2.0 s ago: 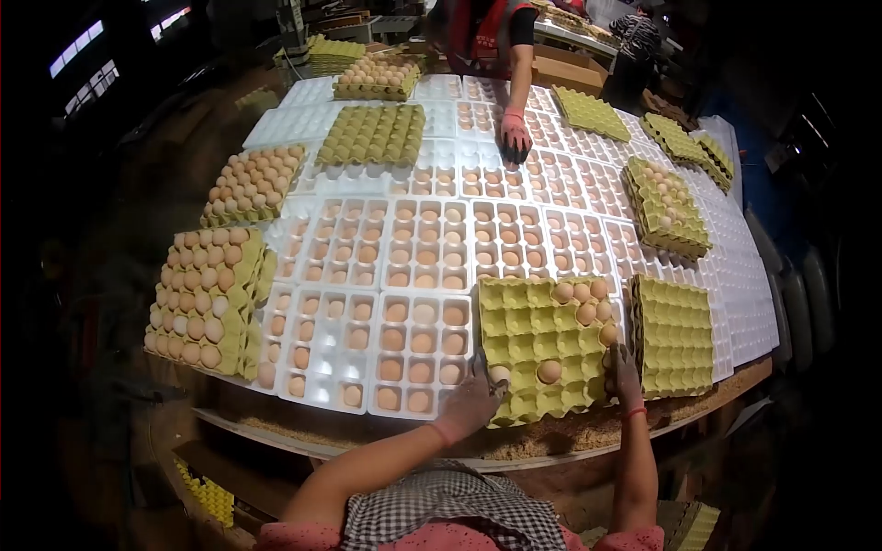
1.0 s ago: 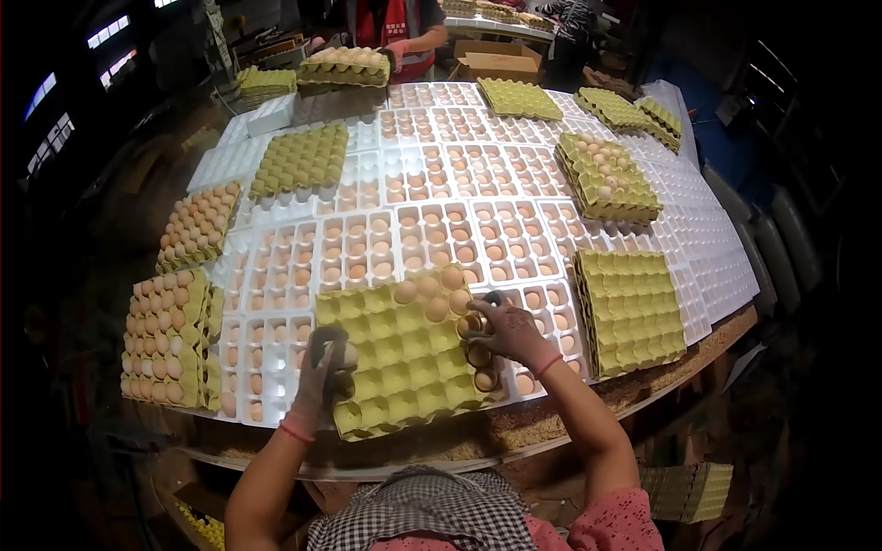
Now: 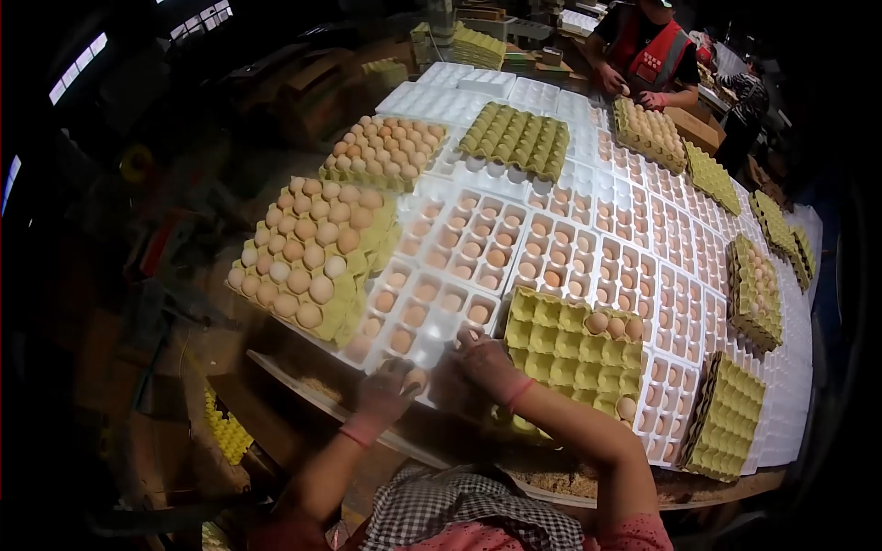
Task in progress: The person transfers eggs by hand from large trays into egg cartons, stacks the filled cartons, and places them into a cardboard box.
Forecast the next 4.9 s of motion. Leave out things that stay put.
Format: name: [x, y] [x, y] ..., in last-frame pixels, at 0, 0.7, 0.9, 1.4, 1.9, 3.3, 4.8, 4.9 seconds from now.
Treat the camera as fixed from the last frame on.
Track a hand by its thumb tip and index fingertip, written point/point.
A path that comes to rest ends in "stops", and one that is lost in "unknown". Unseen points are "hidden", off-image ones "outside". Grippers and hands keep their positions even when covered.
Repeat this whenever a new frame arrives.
green pulp egg tray: [572, 362] [572, 362] [572, 362] [568, 379] [560, 377] [567, 361] stops
left hand: [415, 386]/[404, 366] [351, 363]/[355, 336] [351, 371]/[366, 349] [576, 396]/[587, 347] [591, 350]/[597, 311] [632, 434]/[636, 422] [526, 167]/[523, 154] [575, 184]/[575, 171]
right hand: [463, 363]/[453, 350] [407, 362]/[414, 337] [430, 379]/[437, 342] [702, 316]/[695, 308] [728, 276]/[737, 262] [668, 289]/[655, 289] [556, 214]/[559, 196] [596, 213]/[590, 201]

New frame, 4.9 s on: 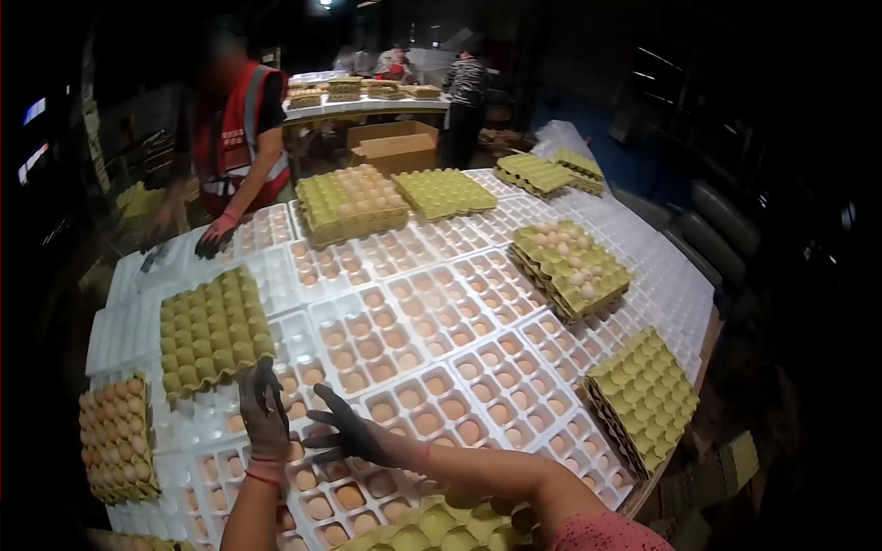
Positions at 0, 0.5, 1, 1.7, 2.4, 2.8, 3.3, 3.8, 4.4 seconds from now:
green pulp egg tray: [448, 530] [448, 530] [476, 526] [649, 391] [607, 453] stops
green pulp egg tray: [124, 543] [124, 543] [124, 543] [124, 543] [124, 543] outside hidden outside outside
left hand: [281, 389]/[272, 367] [307, 530]/[276, 501] outside [628, 465]/[589, 449] unknown
right hand: [326, 421]/[313, 395] [562, 261]/[572, 251] [611, 491]/[610, 448] [641, 411]/[643, 386] outside unknown

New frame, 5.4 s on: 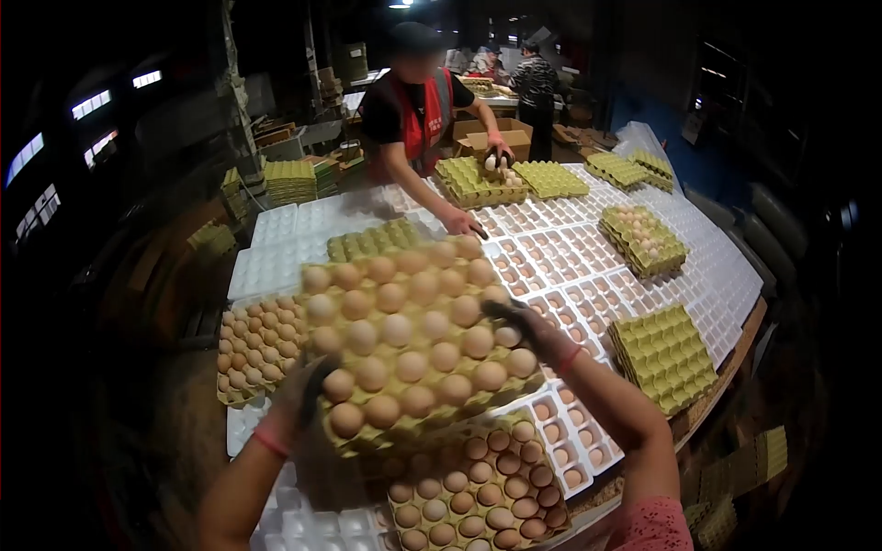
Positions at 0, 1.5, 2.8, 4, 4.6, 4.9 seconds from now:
stack of filled green egg trays: [416, 337] [509, 330] stops
left hand: [332, 371]/[342, 358] outside/[363, 536] [311, 508]/[298, 484] [359, 485]/[357, 462] [293, 417]/[282, 397] [285, 417]/[283, 403]
right hand: [496, 310]/[478, 306] outside/[412, 537] [315, 473]/[315, 458] [376, 482]/[381, 467] [321, 418]/[329, 404] [317, 388]/[328, 365]

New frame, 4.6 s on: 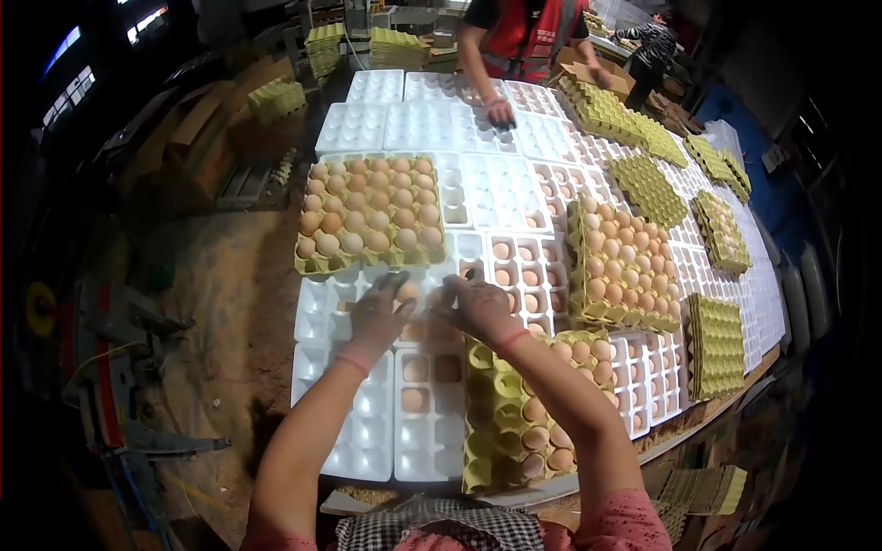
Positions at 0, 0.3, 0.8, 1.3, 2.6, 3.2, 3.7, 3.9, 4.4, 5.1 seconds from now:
green pulp egg tray: [540, 406] [540, 406] [540, 406] [540, 406] [540, 406] [540, 406] [538, 403] [533, 394] [478, 399] [473, 400]
left hand: [408, 303]/[399, 276] [409, 301]/[409, 284] [428, 450]/[425, 425] [543, 445]/[556, 417] [439, 461]/[432, 423] [390, 483]/[385, 461] [340, 460]/[300, 431] [447, 462]/[424, 426] [400, 444]/[387, 413] [459, 377]/[451, 352]
right hand: [444, 308]/[454, 292] [439, 271]/[453, 247] [433, 406]/[420, 395] [540, 483]/[533, 469] [558, 467]/[565, 444] [358, 444]/[357, 431] [621, 401]/[634, 382] [612, 405]/[610, 394] [558, 414]/[568, 393] [504, 385]/[504, 369]

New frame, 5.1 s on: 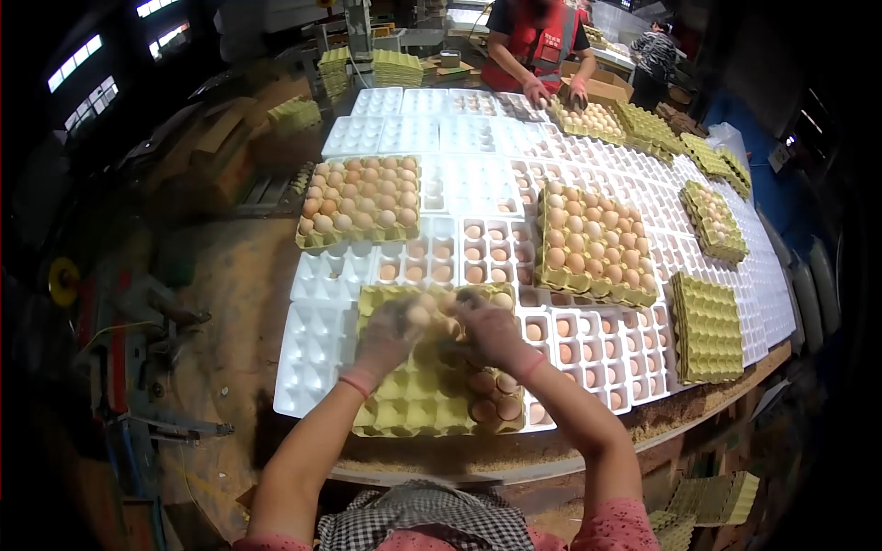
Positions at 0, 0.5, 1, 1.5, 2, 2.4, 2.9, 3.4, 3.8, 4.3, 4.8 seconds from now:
handful of eggs: [420, 314] [412, 300] [240, 351] [297, 337] hidden hidden hidden hidden hidden hidden hidden
handful of eggs: hidden hidden hidden hidden [475, 391] [481, 383] [476, 372] [279, 398] [262, 386] hidden hidden
left hand: [414, 321]/[410, 300] [425, 312]/[423, 291] [249, 352]/[246, 331] [294, 323]/[288, 303] [447, 406]/[456, 371] [477, 390]/[478, 370] [476, 389]/[476, 367] [289, 408]/[274, 388] [269, 377]/[256, 357] [419, 337]/[422, 298] [478, 299]/[468, 284]
right hand: [453, 328]/[454, 315] [453, 321]/[458, 300] [379, 326]/[372, 298] [307, 317]/[306, 311] [511, 423]/[500, 401] [516, 402]/[522, 370] [505, 365]/[506, 337] [315, 396]/[301, 384] [290, 350]/[284, 339] [489, 359]/[481, 339] [530, 312]/[539, 282]

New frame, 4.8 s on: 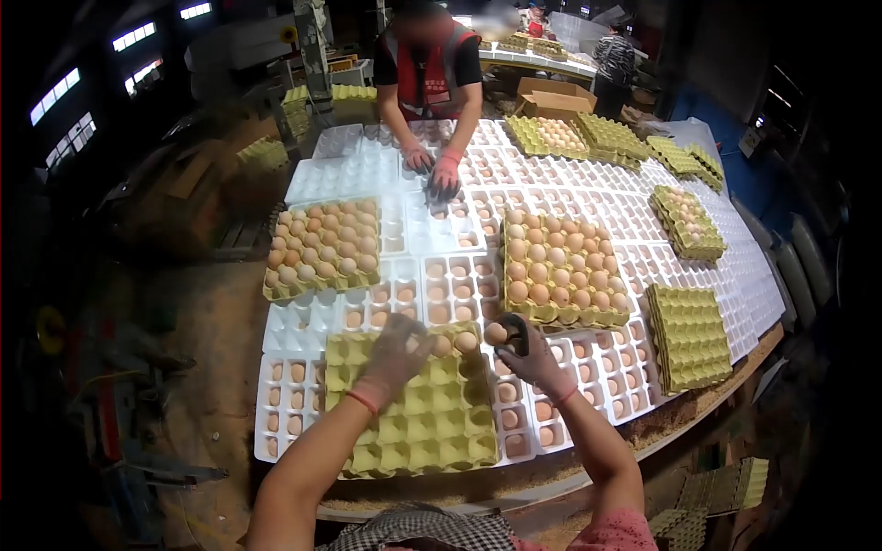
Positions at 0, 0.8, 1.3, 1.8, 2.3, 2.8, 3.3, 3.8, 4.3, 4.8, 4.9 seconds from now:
green pulp egg tray: [322, 247] [322, 247] [322, 247] [325, 249] [351, 297] [413, 401] [389, 383] [399, 379] stops
left hand: [437, 345]/[427, 330] [396, 247]/[397, 233] [432, 224]/[429, 212] [277, 246]/[270, 246] [279, 311]/[268, 292] [343, 419]/[321, 398] [315, 414]/[304, 384] [306, 416]/[299, 385] [290, 403]/[284, 373] [257, 311]/[253, 295] [269, 308]/[264, 292]
right hand: [492, 351]/[499, 321] [419, 249]/[417, 235] [436, 216]/[437, 214] [362, 238]/[363, 245] [416, 302]/[430, 279] [474, 430]/[490, 398] [400, 427]/[403, 398] [354, 446]/[352, 416] [337, 403]/[328, 387] [284, 308]/[290, 303] [291, 304]/[298, 299]

